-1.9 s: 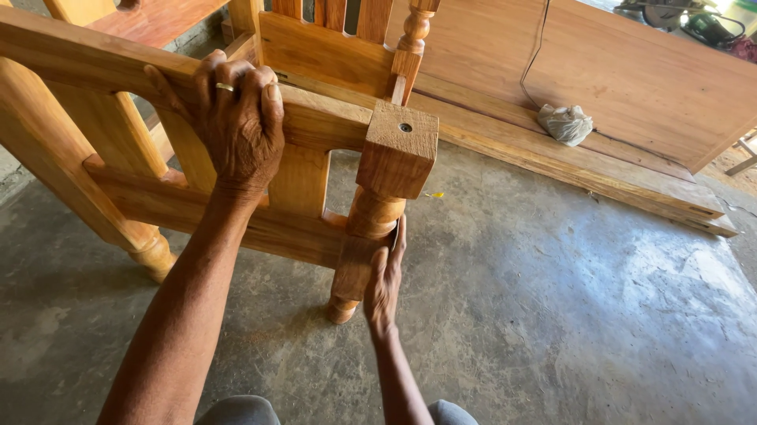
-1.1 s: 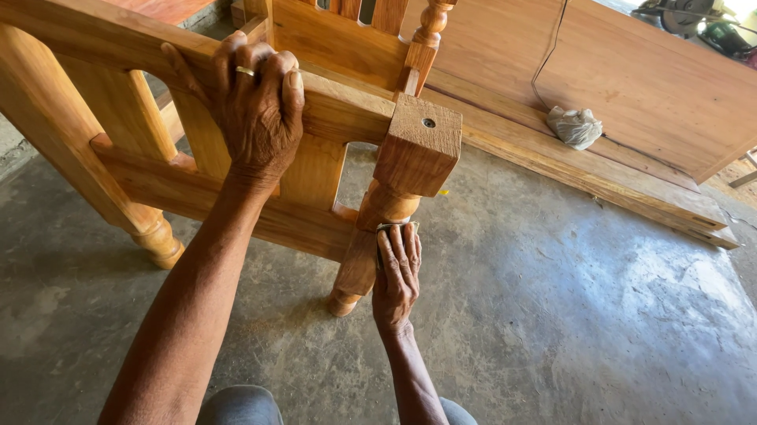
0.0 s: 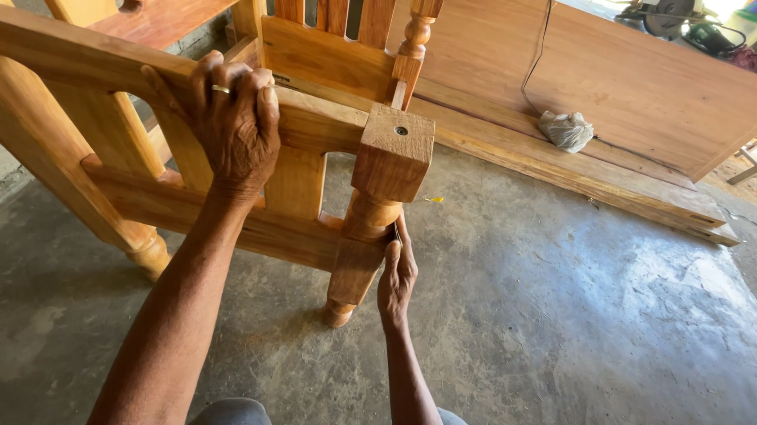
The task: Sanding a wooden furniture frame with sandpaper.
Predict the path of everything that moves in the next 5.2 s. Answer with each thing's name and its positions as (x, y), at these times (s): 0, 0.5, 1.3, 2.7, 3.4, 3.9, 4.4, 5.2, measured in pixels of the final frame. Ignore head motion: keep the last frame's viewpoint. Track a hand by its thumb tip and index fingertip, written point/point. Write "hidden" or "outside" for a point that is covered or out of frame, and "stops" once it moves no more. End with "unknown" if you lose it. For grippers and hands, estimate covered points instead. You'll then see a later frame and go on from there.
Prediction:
small folded piece of sandpaper: (395, 233) (397, 242) (388, 277) (448, 206) (442, 198) (418, 241) (403, 248) (410, 252)
left hand: (260, 88)/(260, 90) (374, 93)/(360, 111) (472, 132)/(452, 112) (482, 139)/(453, 124) (479, 135)/(454, 122) stops
right hand: (395, 242)/(402, 214) (404, 256)/(402, 218) (408, 271)/(390, 257) (428, 229)/(423, 207) (425, 220)/(415, 200) (416, 248)/(419, 223) (403, 254)/(400, 235) (409, 270)/(418, 242)

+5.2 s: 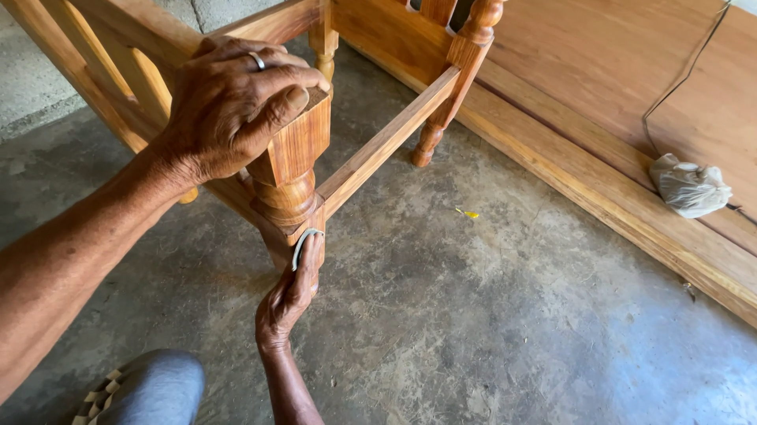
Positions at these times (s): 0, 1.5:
right hand: (295, 263)/(315, 236) (318, 277)/(314, 268)

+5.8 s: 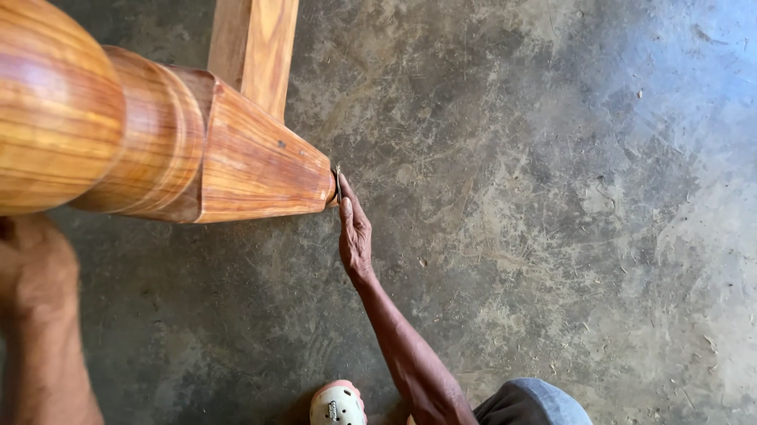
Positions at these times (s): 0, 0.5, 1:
small folded piece of sandpaper: (338, 184) (341, 184) (345, 198)

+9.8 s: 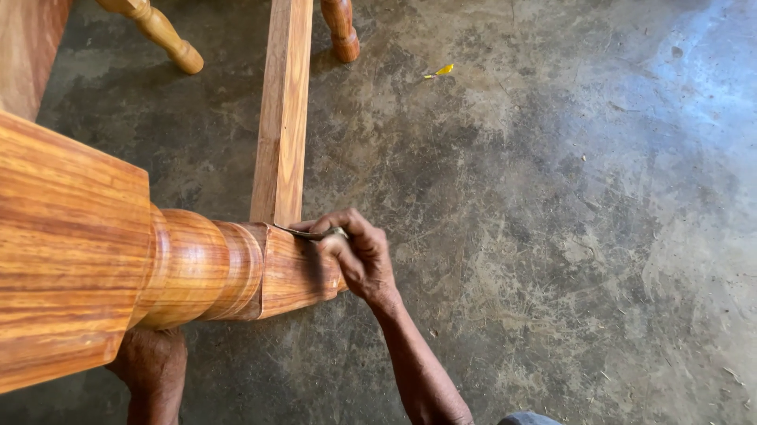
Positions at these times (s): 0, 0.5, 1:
small folded piece of sandpaper: (315, 234) (334, 243) (333, 262)
right hand: (331, 239)/(315, 227) (320, 243)/(313, 236) (327, 272)/(318, 250)

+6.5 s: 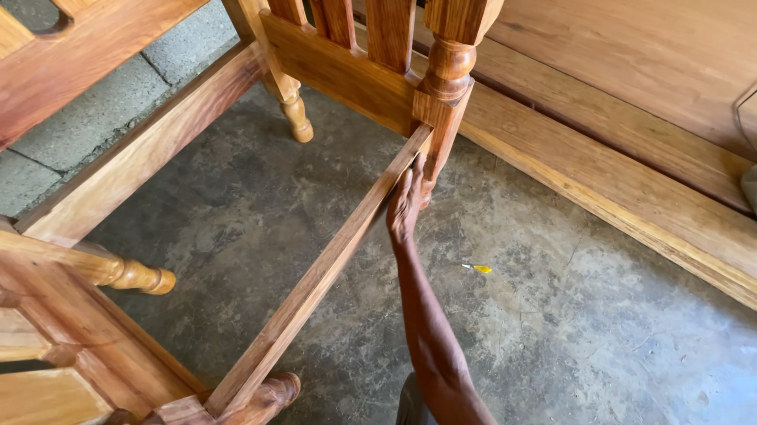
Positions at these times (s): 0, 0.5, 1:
small folded piece of sandpaper: hidden (333, 273) (285, 349)
right hand: (408, 172)/(422, 153) (332, 285)/(349, 252) (287, 349)/(289, 342)

